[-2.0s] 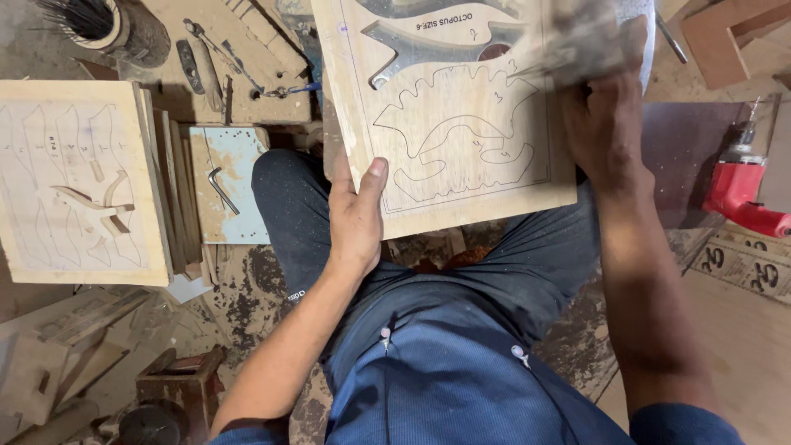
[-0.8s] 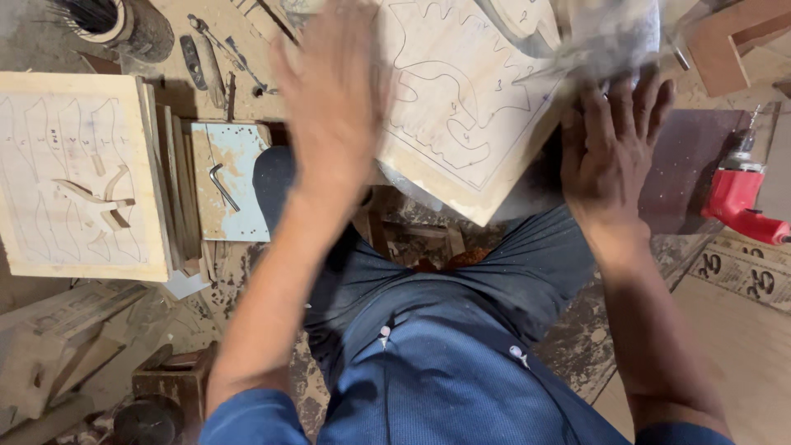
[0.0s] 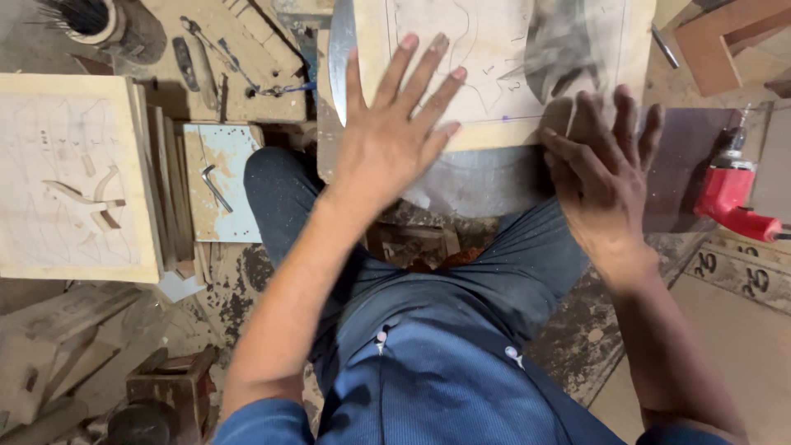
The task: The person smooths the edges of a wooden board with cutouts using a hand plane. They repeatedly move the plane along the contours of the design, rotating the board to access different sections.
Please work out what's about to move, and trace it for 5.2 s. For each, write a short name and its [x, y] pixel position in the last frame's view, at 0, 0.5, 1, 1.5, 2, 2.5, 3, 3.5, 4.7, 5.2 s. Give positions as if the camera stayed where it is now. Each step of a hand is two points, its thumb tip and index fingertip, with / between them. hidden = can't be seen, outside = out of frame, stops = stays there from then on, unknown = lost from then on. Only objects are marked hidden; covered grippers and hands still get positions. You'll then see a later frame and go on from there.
plywood board with octopus pattern and cutouts: [501, 37] [527, 37] [560, 42] [554, 49] [535, 42] [514, 36] [495, 26] [479, 18] [485, 4] [477, 13]
left hand: [460, 125]/[464, 67] [459, 95]/[476, 42] [454, 72]/[492, 31] [460, 63]/[498, 30] [455, 72]/[481, 26] [475, 96]/[471, 36] [477, 160]/[475, 77] [494, 157]/[478, 84] [502, 162]/[478, 93] [508, 154]/[477, 85]
right hand: [550, 151]/[548, 139] [535, 168]/[537, 156] [514, 180]/[516, 160] [506, 186]/[506, 164] [525, 158]/[533, 149] [585, 132]/[615, 100] [607, 79]/[635, 40] [610, 60]/[631, 30] [565, 72]/[621, 18] [508, 113]/[581, 49]

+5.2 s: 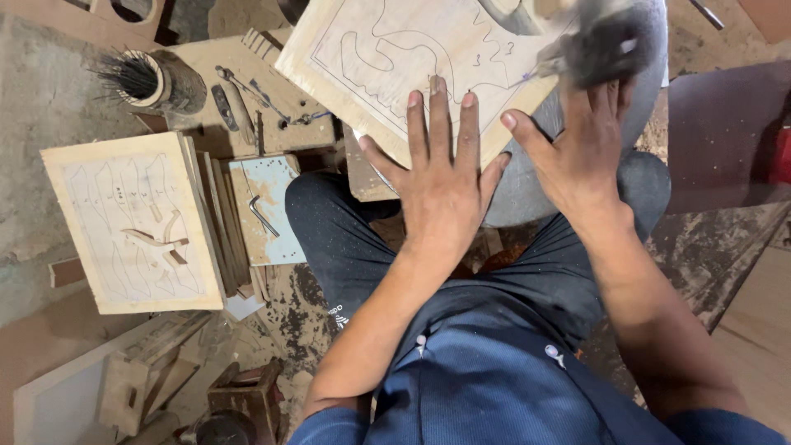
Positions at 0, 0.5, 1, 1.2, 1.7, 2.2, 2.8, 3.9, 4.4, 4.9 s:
plywood board with octopus pattern and cutouts: [457, 31] [426, 83] [441, 152] [436, 151] [436, 149] [433, 147] [426, 136] [426, 100] [430, 87] [431, 82]
left hand: [507, 157]/[465, 97] [331, 74]/[314, 53] [421, 243]/[437, 247] [431, 249]/[450, 274] [427, 242]/[451, 260] [422, 235]/[445, 243] [402, 222]/[415, 212] [346, 132]/[342, 112] [355, 94]/[312, 60] [467, 133]/[463, 65]
right hand: [503, 118]/[568, 45] [522, 122]/[535, 95] [533, 83]/[534, 68] [522, 79]/[528, 36] [526, 69]/[529, 58] [520, 54]/[525, 58] [512, 76]/[532, 58] [513, 65]/[530, 58] [535, 76]/[532, 85] [538, 65]/[535, 58]

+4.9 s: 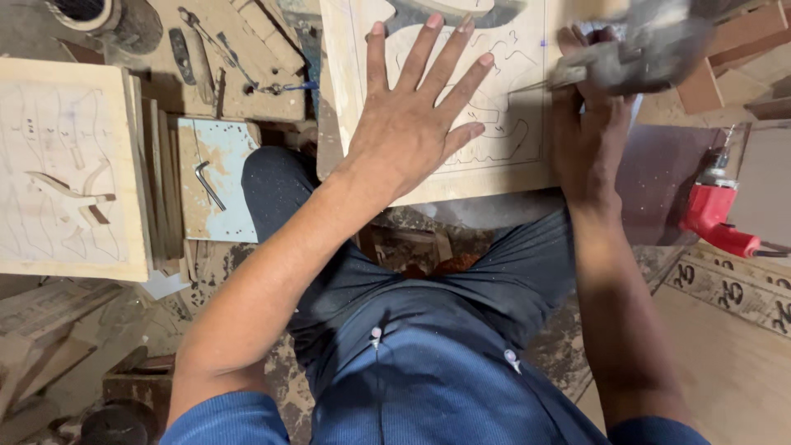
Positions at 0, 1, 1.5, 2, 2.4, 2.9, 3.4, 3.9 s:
plywood board with octopus pattern and cutouts: [445, 68] [486, 82] [508, 109] [442, 92] [462, 105] [485, 96] [471, 67] [472, 63]
toothed arch-shaped wooden cutout piece: hidden hidden [496, 85] [250, 52] [36, 200] [58, 214] stops
left hand: [482, 127]/[490, 55] [476, 115]/[469, 81] [456, 116]/[443, 81] [326, 98]/[298, 53] [71, 226]/[12, 231] [423, 133]/[405, 84] [535, 117]/[528, 103] [534, 115]/[525, 103]
right hand: [558, 73]/[557, 66] [428, 227]/[425, 194] [425, 230]/[371, 238] [415, 225]/[362, 239] [397, 257]/[372, 253] [679, 71]/[678, 64] unknown

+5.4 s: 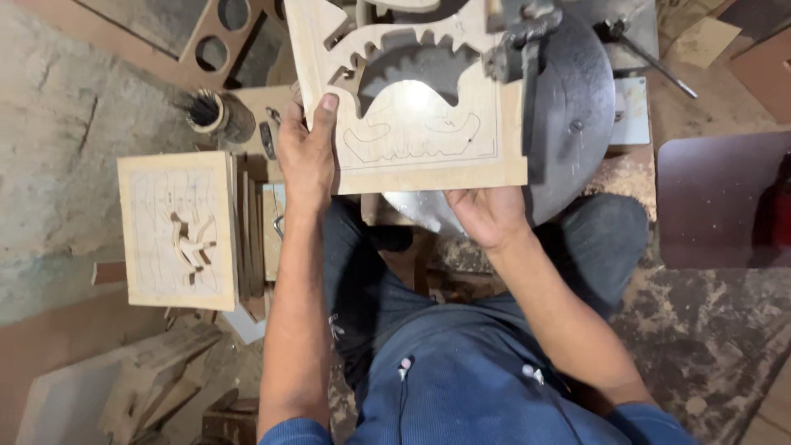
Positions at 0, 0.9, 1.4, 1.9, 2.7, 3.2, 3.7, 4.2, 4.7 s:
plywood board with octopus pattern and cutouts: [414, 62] [427, 51] [420, 53] [415, 56] [433, 89] [432, 75] [415, 71] [420, 59] [427, 70]
left hand: [328, 99]/[328, 93] [337, 78]/[342, 73] [336, 83]/[340, 80] [334, 97]/[334, 95] [516, 142]/[501, 81] [521, 110]/[500, 84] [499, 98]/[488, 69] [491, 83]/[472, 82] [363, 98]/[336, 80]
right hand: [486, 136]/[463, 127] [483, 137]/[459, 125] [491, 139]/[462, 124] [544, 175]/[499, 153] unknown

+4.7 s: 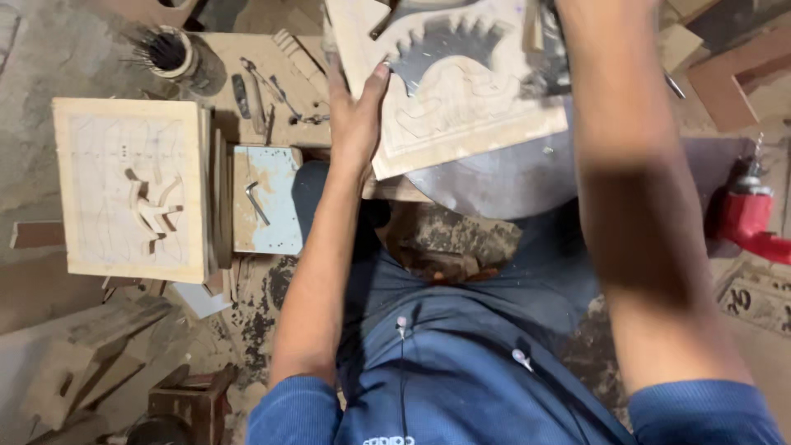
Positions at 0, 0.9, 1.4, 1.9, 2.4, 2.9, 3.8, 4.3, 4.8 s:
plywood board with octopus pattern and cutouts: [445, 49] [407, 47] [401, 47] [402, 47] [403, 46] [401, 48] [401, 46] [402, 46] [412, 65]
left hand: [377, 72]/[343, 47] [376, 93]/[365, 80] [369, 87]/[361, 75] [370, 87]/[362, 75] [368, 82]/[360, 68] [368, 87]/[361, 76] [368, 83]/[359, 70] [373, 88]/[340, 78] [320, 26]/[295, 4]
right hand: [635, 27]/[662, 3] [527, 89]/[544, 64] [501, 83]/[523, 53] [500, 84]/[527, 48] [500, 87]/[526, 60] [498, 81]/[523, 52] [498, 79]/[524, 55] [500, 75]/[520, 53] [512, 75]/[524, 65]

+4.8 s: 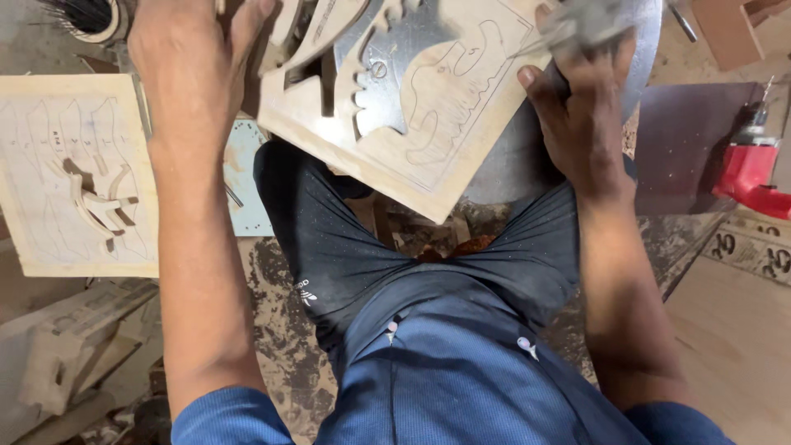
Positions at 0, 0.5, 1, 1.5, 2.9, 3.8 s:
plywood board with octopus pattern and cutouts: [395, 68] [384, 122] [381, 114] [377, 113] [396, 133] [440, 160]
left hand: [266, 20]/outside [289, 148]/[304, 135] [280, 133]/[294, 121] [277, 129]/[294, 118] [307, 183]/[325, 177] [398, 259]/[421, 251]
right hand: [524, 76]/[538, 60] [535, 62]/[524, 40] [519, 67]/[525, 45] [517, 73]/[529, 77] [531, 61]/[538, 53] [511, 43]/[527, 43]

